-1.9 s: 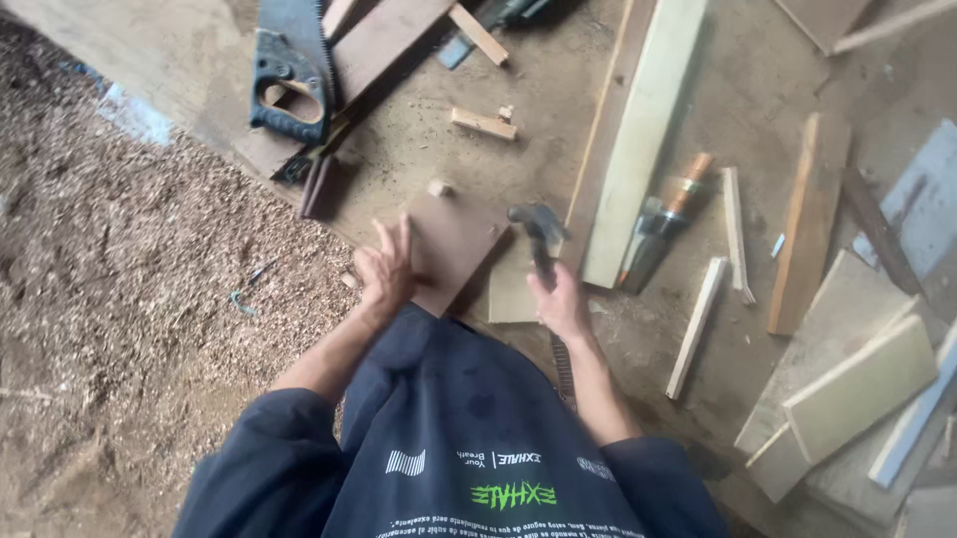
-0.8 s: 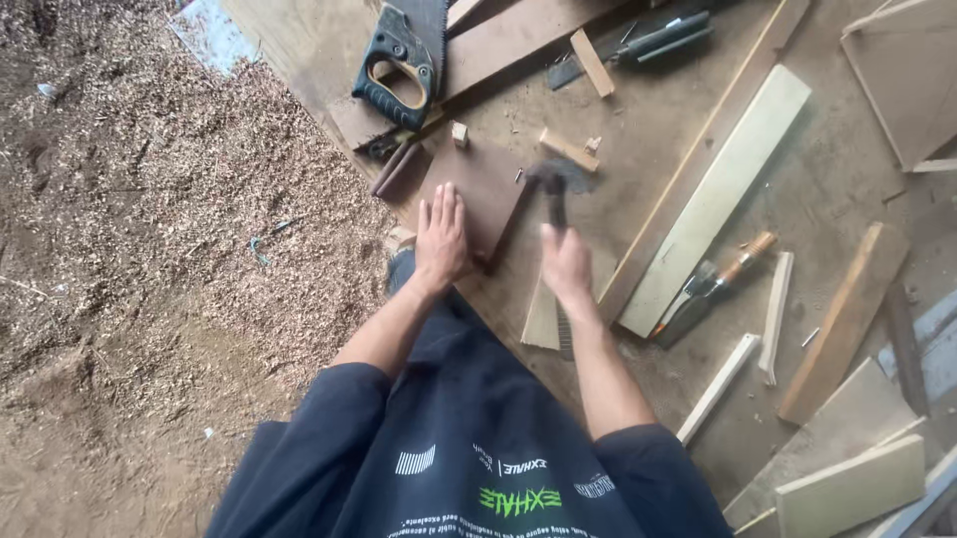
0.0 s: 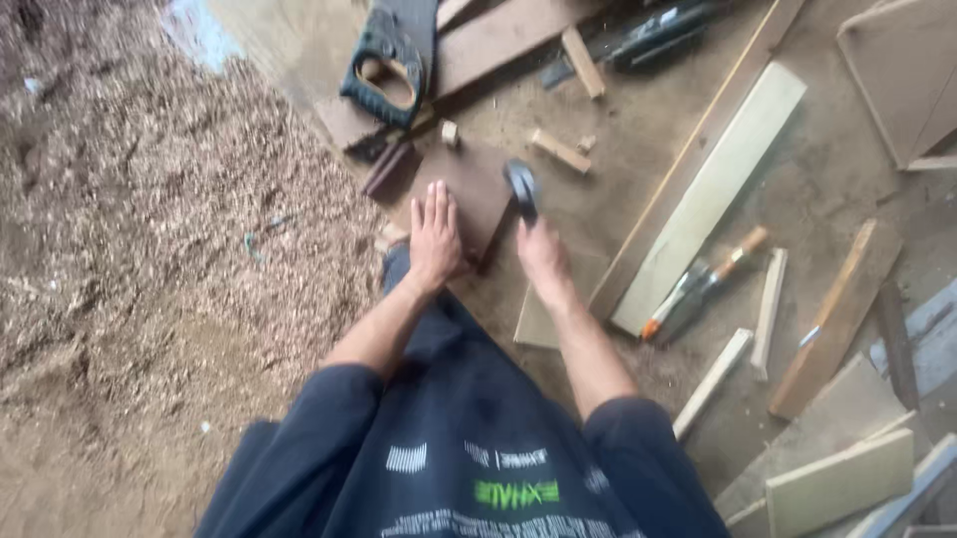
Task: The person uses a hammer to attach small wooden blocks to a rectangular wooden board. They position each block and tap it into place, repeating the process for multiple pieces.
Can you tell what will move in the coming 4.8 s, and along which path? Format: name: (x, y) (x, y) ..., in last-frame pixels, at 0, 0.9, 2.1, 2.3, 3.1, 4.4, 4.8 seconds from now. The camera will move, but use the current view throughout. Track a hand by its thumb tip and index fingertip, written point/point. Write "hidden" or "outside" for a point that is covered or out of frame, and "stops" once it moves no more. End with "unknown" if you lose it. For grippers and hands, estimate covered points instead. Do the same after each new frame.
claw hammer with black handle: (529, 214) (563, 240) (515, 223) (524, 234) (570, 260) (567, 271) (578, 253)
rectangular brown board with small block legs: (462, 200) (429, 210) (446, 199) (444, 198) (464, 182) stops
left hand: (450, 233)/(446, 198) (455, 227)/(446, 169) (453, 186)/(428, 140) (478, 176)/(467, 129) (473, 65)/(470, 65) (470, 62)/(470, 58) (479, 96)/(483, 87)
right hand: (523, 209)/(538, 222) (555, 236)/(557, 246) (491, 232)/(497, 221) (503, 236)/(511, 236) (548, 258)/(552, 261) (549, 270)/(550, 275) (546, 246)/(558, 253)

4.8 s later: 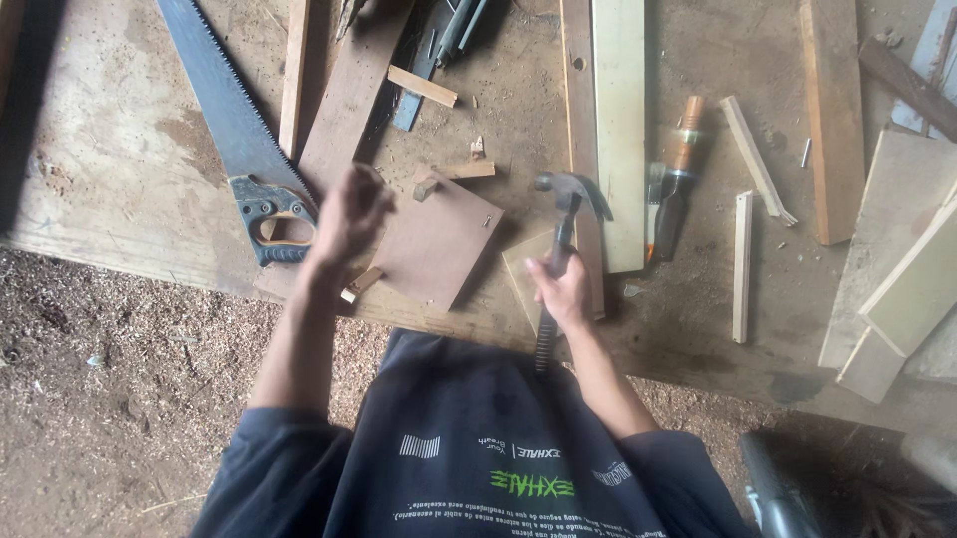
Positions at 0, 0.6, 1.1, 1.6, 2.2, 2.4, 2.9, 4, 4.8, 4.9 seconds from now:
claw hammer with black handle: (561, 247) (517, 270) (529, 292) (565, 314) (598, 315) (610, 314) (588, 399) (460, 336) (423, 294) (422, 294)
rectangular brown board with small block legs: (434, 242) (434, 242) (441, 260) (435, 263) (384, 318) (390, 386) (439, 351) (440, 338) (421, 345) (421, 344)
small metal nail: hidden (485, 290) (503, 312) (533, 335) (561, 338) (557, 354) (548, 396) (430, 355) (394, 309) (395, 308)
left hand: (381, 201)/(378, 193) (486, 280)/(475, 286) (470, 330)/(448, 314) (450, 343)/(422, 312) (337, 354)/(327, 350) (303, 406)/(313, 400) (382, 325)/(376, 327) (394, 391)/(400, 367) (341, 338)/(340, 331) (344, 336)/(343, 327)
right hand: (530, 264)/(545, 259) (491, 296)/(508, 280) (514, 310)/(523, 303) (546, 334)/(555, 328) (575, 335)/(583, 330) (585, 336)/(596, 329) (560, 399)/(574, 397) (439, 353)/(453, 343) (402, 308)/(416, 306) (401, 309)/(416, 307)

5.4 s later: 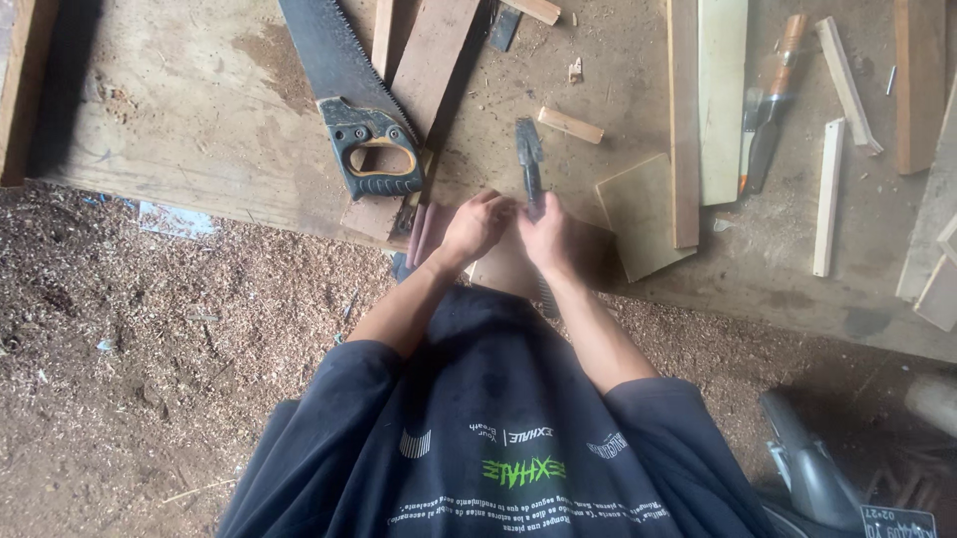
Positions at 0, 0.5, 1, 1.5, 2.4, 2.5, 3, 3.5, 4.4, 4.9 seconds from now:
claw hammer with black handle: (534, 190) (578, 216) (560, 262) stops
right hand: (518, 208)/(532, 203) (562, 232)/(561, 234) (557, 278)/(567, 275) (551, 280)/(560, 277) (553, 274)/(563, 270) (553, 278)/(562, 272) (553, 277)/(561, 267) stops

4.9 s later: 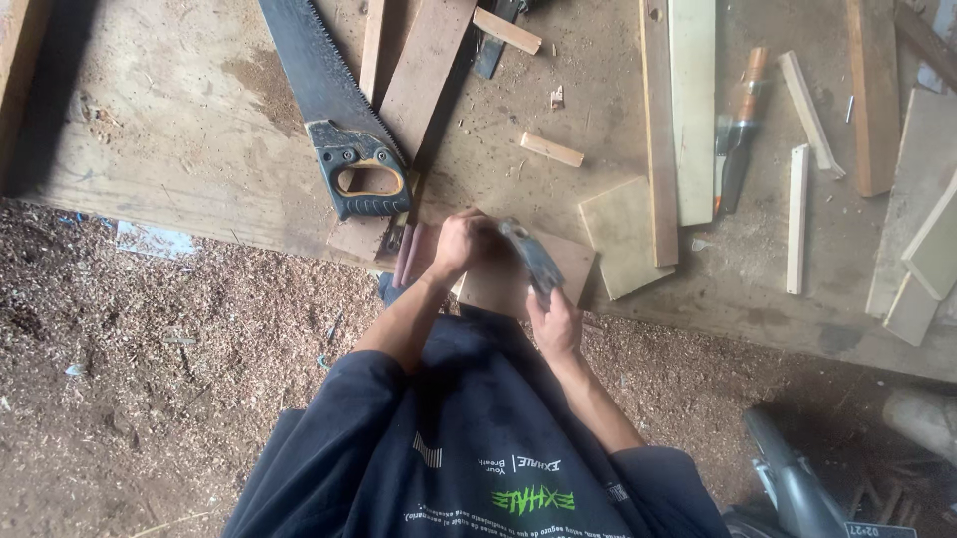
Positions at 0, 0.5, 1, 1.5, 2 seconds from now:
claw hammer with black handle: (541, 279) (545, 279) (541, 279) (542, 279) (563, 271)
right hand: (530, 286)/(540, 274) (531, 286)/(540, 274) (530, 287)/(539, 275) (528, 289)/(536, 276) (549, 287)/(559, 293)

